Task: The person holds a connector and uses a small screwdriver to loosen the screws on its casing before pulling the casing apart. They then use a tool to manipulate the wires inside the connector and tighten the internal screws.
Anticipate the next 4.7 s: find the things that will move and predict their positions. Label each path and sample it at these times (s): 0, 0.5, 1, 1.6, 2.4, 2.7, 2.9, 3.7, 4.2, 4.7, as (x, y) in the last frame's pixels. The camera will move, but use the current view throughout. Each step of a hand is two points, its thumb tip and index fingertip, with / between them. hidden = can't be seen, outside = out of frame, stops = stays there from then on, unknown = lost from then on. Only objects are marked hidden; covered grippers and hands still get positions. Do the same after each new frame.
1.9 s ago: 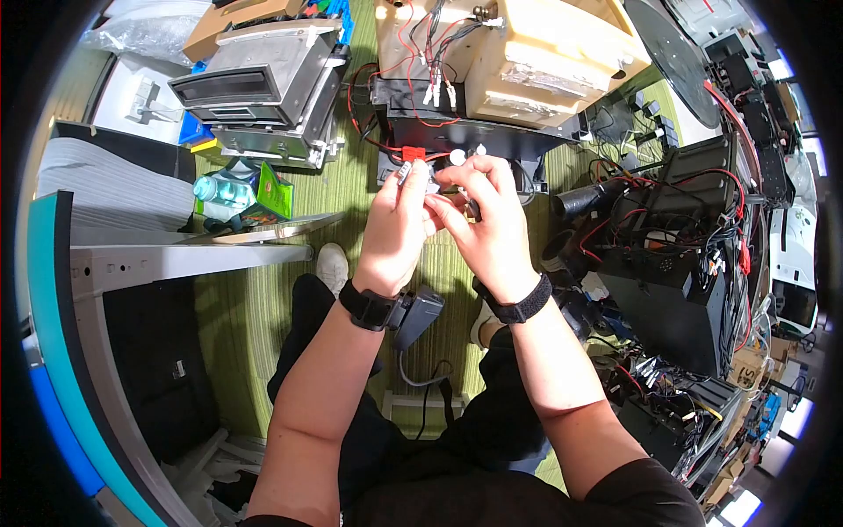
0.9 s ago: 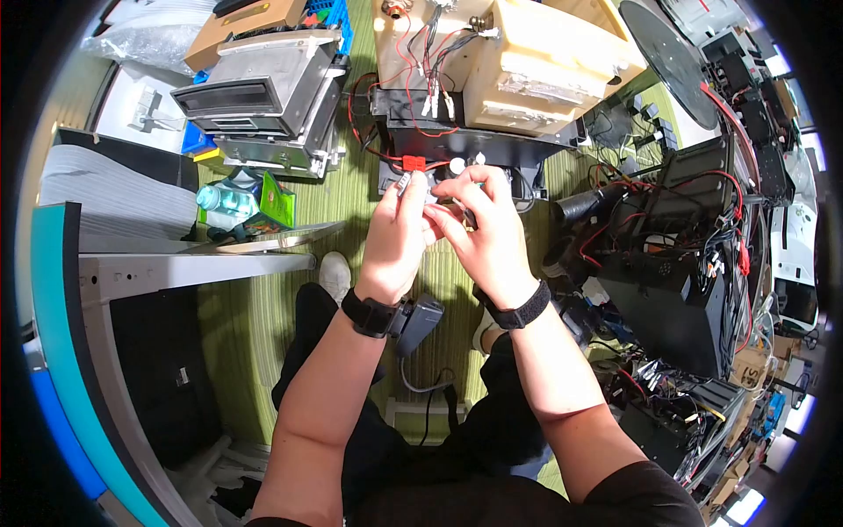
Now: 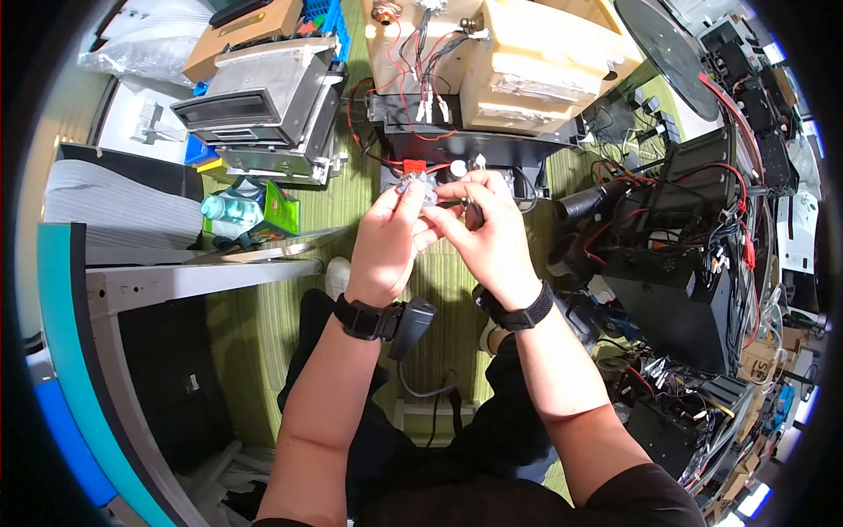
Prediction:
grey D-sub connector with wires: (421, 191) (431, 186) (434, 176) (400, 171) (404, 171) (397, 168) (398, 169) (422, 182) stops
slim black metal-tipped tool: (473, 212) (480, 210) (472, 209) (447, 213) (461, 183) (467, 172) (464, 172) (467, 222) (461, 223) (445, 216)
left hand: (413, 184)/(432, 186) (420, 183)/(436, 187) (432, 219)/(429, 195) (406, 196)/(394, 180) (401, 190)/(394, 179) (392, 184)/(390, 176) (395, 184)/(393, 177) (417, 200)/(408, 184) stops
right hand: (433, 213)/(448, 195) (438, 210)/(450, 194) (440, 201)/(456, 186) (426, 207)/(417, 186) (458, 183)/(449, 196) (478, 169)/(461, 181) (465, 185)/(463, 172) (463, 227)/(472, 214) (456, 229)/(464, 211) (452, 229)/(457, 226)

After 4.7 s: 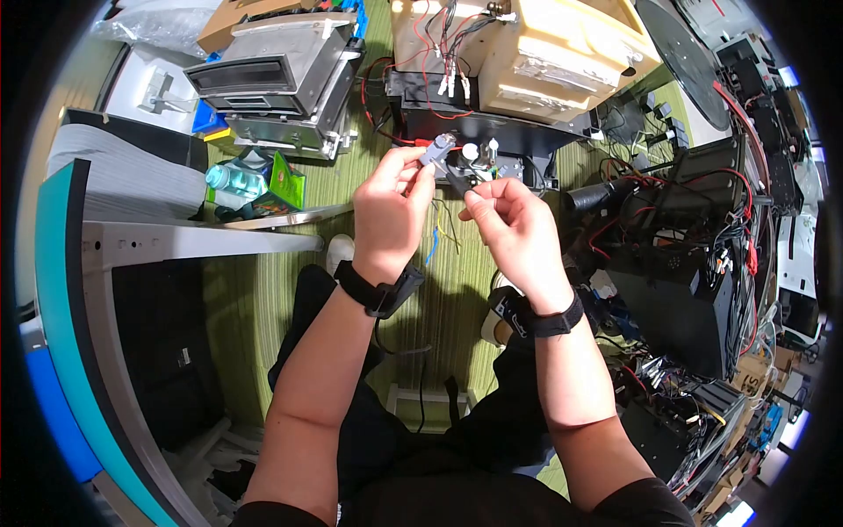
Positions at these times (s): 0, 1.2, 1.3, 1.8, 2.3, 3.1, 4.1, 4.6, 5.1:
right hand: (470, 199)/(475, 198) (461, 203)/(469, 203) (464, 198)/(470, 191) (464, 202)/(477, 202) (460, 198)/(477, 191) (469, 192)/(472, 199) (474, 186)/(465, 211) (468, 194)/(478, 184) (466, 200)/(472, 176)

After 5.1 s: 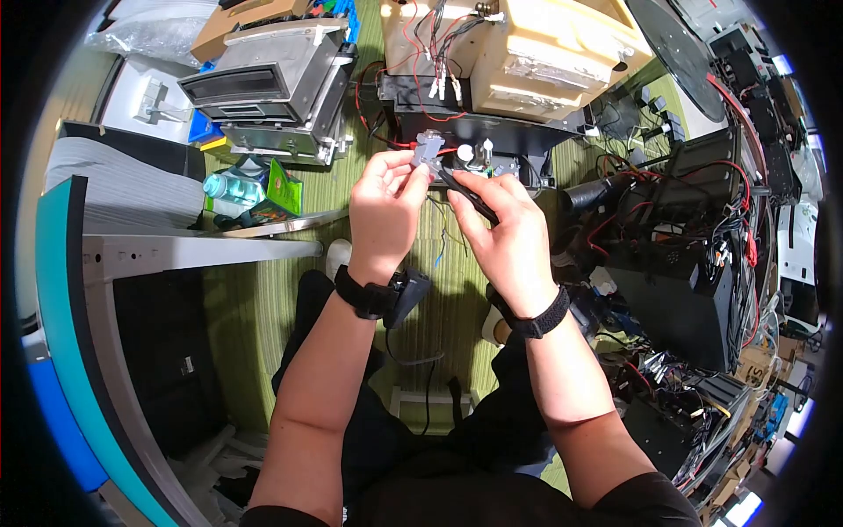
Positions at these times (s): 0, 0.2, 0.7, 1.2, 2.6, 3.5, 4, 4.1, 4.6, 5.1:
grey D-sub connector with wires: (427, 150) (426, 149) (417, 146) (408, 144) (465, 180) (475, 177) stops
slim black metal-tipped tool: (469, 196) (468, 195) (469, 198) (495, 174) (513, 163) (515, 153) stops
right hand: (459, 203)/(464, 178) (458, 200)/(465, 177) (458, 201)/(464, 181) (471, 182)/(490, 161) (486, 162)/(493, 172) (493, 156)/(495, 162) (495, 154)/(497, 157) stops

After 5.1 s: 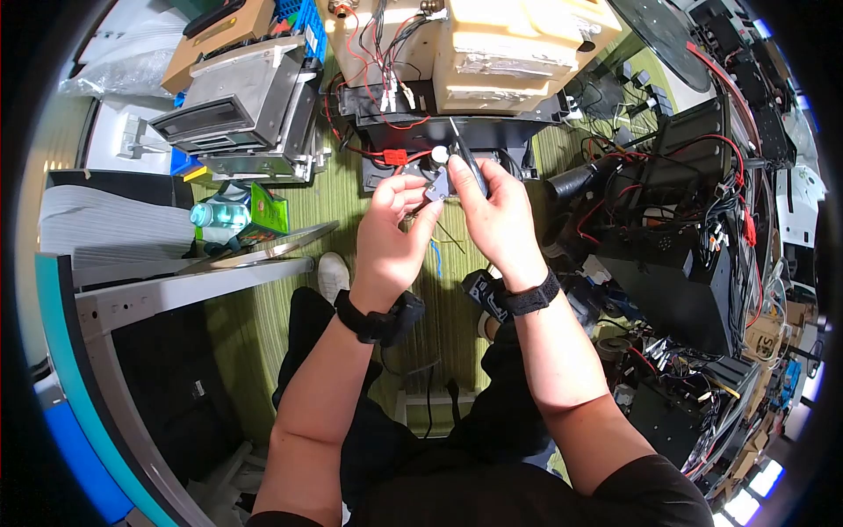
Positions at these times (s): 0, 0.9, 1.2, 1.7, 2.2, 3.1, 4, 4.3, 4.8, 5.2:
grey D-sub connector with wires: (437, 186) (364, 161) (357, 167) (354, 170) (351, 171) (351, 172) (347, 179) (351, 175) (363, 173) (366, 172)
slim black metal-tipped tool: (470, 162) (423, 169) (421, 200) (414, 209) (412, 210) (410, 212) (394, 203) (410, 200) (408, 199) (416, 213)
left hand: (436, 208)/(424, 180) (373, 177)/(387, 170) (363, 178)/(381, 170) (361, 181)/(377, 173) (356, 184)/(369, 175) (359, 181)/(370, 175) (359, 193)/(354, 183) (362, 188)/(355, 180) (372, 189)/(368, 177) (372, 186)/(376, 177)
right hand: (454, 163)/(454, 173) (436, 177)/(443, 167) (414, 205)/(422, 187) (405, 216)/(415, 194) unknown

